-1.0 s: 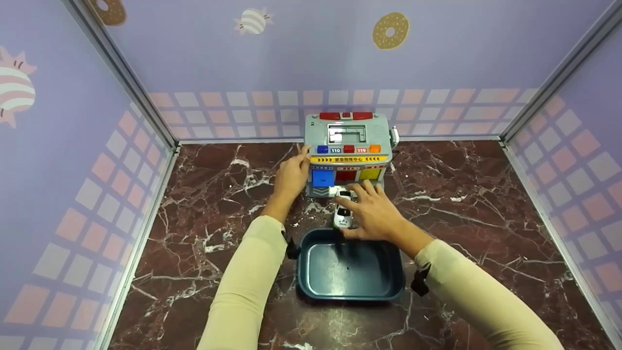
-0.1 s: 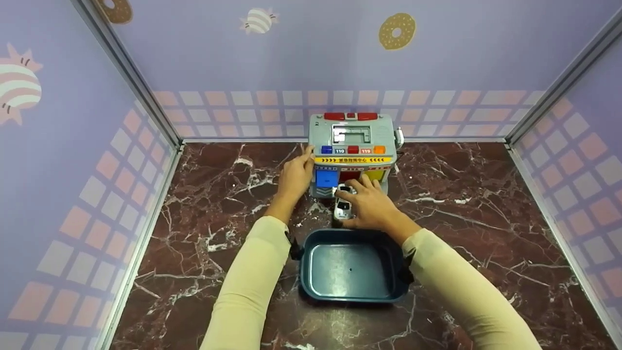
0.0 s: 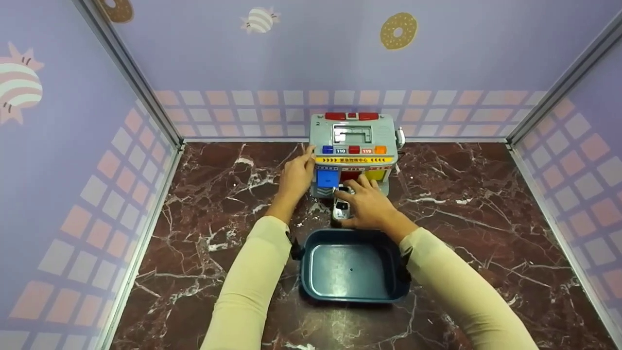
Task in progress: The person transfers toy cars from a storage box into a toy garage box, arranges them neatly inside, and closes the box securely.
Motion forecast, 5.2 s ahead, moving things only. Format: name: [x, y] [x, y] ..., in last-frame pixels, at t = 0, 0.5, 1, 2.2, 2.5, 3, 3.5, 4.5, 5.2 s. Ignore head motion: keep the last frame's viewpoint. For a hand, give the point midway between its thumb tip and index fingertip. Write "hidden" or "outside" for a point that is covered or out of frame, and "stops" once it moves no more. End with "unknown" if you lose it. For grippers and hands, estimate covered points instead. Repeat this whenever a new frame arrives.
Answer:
white and black toy police car: [342, 204] [331, 206] [328, 204] [327, 201] [325, 200] [325, 200] [325, 200] [327, 194] hidden
right hand: [332, 205] [322, 205] [319, 203] [324, 200] [322, 202] [322, 203] [324, 203] [332, 198] [336, 199]

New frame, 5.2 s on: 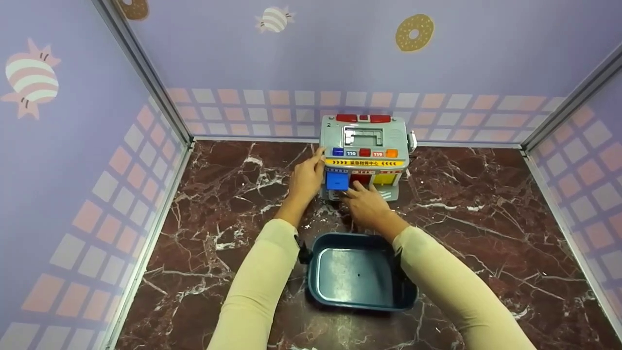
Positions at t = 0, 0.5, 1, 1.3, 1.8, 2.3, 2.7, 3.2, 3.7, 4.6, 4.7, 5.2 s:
right hand: [344, 202] [333, 206] [331, 206] [333, 204] [338, 200] [341, 200] [338, 201] [347, 201] [337, 176] [329, 170] stops

